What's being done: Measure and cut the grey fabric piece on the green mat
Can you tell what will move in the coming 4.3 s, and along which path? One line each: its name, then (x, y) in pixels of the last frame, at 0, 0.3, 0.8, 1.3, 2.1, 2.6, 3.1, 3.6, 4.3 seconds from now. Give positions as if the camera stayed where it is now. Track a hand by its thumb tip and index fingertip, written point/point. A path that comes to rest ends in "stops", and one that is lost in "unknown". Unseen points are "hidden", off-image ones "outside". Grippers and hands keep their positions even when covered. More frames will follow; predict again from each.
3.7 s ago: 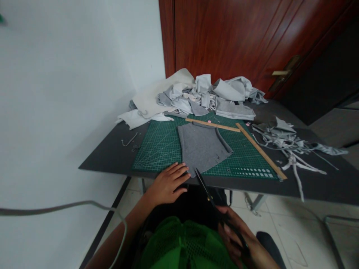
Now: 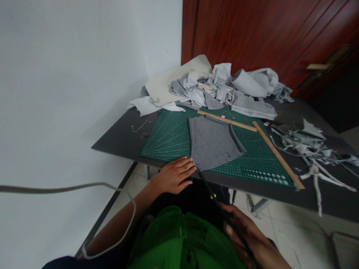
black scissors: (214, 198) (214, 198) (214, 197) (211, 193) (211, 193) (211, 193) (213, 193) (212, 191) (211, 188)
left hand: (192, 182)/(197, 169) (192, 183)/(198, 168) (192, 182)/(197, 168) (191, 183)/(197, 169) (192, 184)/(197, 168) (200, 169)/(198, 159) (193, 184)/(194, 161) (193, 183)/(194, 164) (194, 186)/(194, 164)
right hand: (224, 221)/(216, 207) (226, 223)/(216, 207) (224, 221)/(218, 207) (221, 214)/(215, 203) (220, 216)/(214, 202) (222, 213)/(214, 201) (224, 216)/(216, 202) (223, 212)/(217, 201) (222, 209)/(215, 199)

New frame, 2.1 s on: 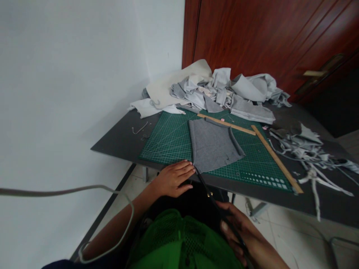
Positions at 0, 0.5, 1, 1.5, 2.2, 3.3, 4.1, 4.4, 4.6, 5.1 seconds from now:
left hand: (192, 187)/(197, 171) (200, 172)/(198, 162) (193, 187)/(194, 164) (192, 186)/(194, 167) (193, 189)/(194, 167) (193, 184)/(195, 163) (192, 188)/(195, 167) (192, 188)/(196, 166) (191, 188)/(196, 168) (191, 192)/(195, 170)
right hand: (220, 220)/(214, 205) (222, 217)/(214, 205) (223, 220)/(216, 206) (223, 216)/(217, 204) (221, 213)/(215, 203) (231, 214)/(220, 207) (228, 213)/(218, 205) (226, 216)/(218, 206) stops

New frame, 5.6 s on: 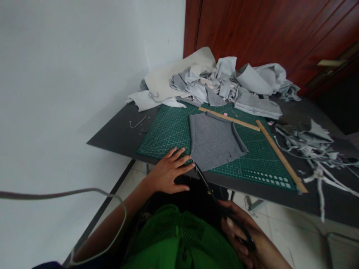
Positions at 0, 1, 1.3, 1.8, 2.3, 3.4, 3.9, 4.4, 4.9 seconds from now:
black scissors: (211, 193) (209, 189) (209, 188) (209, 188) (209, 188) (208, 186) (208, 186) (206, 184) (205, 184)
left hand: (189, 191)/(194, 167) (189, 194)/(195, 167) (189, 194)/(194, 167) (189, 190)/(194, 161) (190, 188)/(194, 162) (189, 188)/(194, 163) (189, 187)/(193, 163) (189, 189)/(194, 163) (191, 176)/(191, 156)
right hand: (225, 216)/(216, 205) (225, 209)/(215, 201) (226, 209)/(216, 200) (224, 209)/(215, 200) (223, 211)/(215, 199) (224, 204)/(214, 196) (223, 205)/(214, 195) (221, 201)/(212, 193) (219, 202)/(211, 193)

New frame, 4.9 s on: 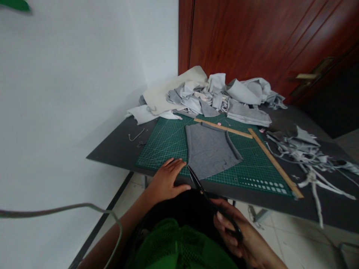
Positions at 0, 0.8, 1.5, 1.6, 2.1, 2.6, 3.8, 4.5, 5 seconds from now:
black scissors: (203, 194) (205, 196) (241, 181) (247, 193) (218, 215) (219, 219) (213, 214) stops
grey fabric piece with rolled edges: (210, 150) (210, 151) (217, 156) (221, 163) (223, 165) stops
left hand: (189, 186)/(189, 166) (188, 177)/(190, 162) (192, 189)/(197, 170) (193, 194)/(200, 176) (192, 187)/(197, 179) (191, 189)/(197, 181) (193, 194)/(197, 182) (192, 196)/(197, 183) (192, 198)/(196, 183)
right hand: (217, 212)/(210, 203) (219, 217)/(212, 206) (250, 192)/(247, 196) (253, 203)/(250, 208) (237, 249)/(227, 229) (238, 250)/(226, 233) (230, 243)/(219, 228) (230, 245)/(220, 228) (226, 247)/(216, 230)

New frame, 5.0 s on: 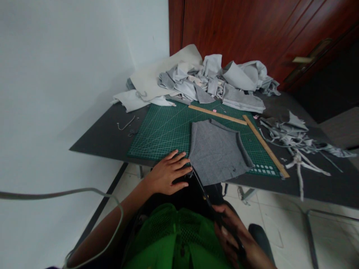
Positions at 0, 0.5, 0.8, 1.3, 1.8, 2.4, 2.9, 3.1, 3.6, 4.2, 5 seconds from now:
right hand: (220, 225)/(211, 211) (219, 224)/(211, 209) (218, 225)/(209, 212) (217, 225)/(209, 213) (221, 223)/(211, 211) (218, 225)/(210, 212) (218, 226)/(210, 213) (218, 226)/(210, 213) (218, 226)/(209, 213) (221, 222)/(210, 211) (214, 219)/(207, 207)

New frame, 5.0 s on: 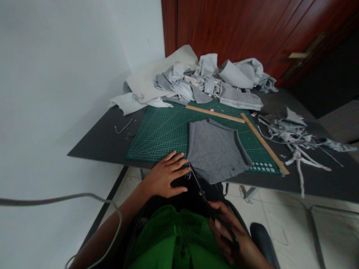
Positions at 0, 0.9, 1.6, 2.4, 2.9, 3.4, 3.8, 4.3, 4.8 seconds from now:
left hand: (186, 190)/(191, 171) (187, 185)/(191, 168) (187, 185)/(189, 169) (185, 170)/(191, 156) (185, 161)/(191, 163) (186, 160)/(190, 161) (186, 160)/(190, 161) (186, 160)/(190, 160) (185, 160)/(189, 157)
right hand: (214, 219)/(207, 207) (214, 219)/(207, 208) (218, 220)/(208, 209) (217, 220)/(208, 209) (219, 218)/(209, 207) (223, 214)/(212, 205) (223, 212)/(212, 204) (221, 208)/(210, 201) (219, 209)/(209, 201)

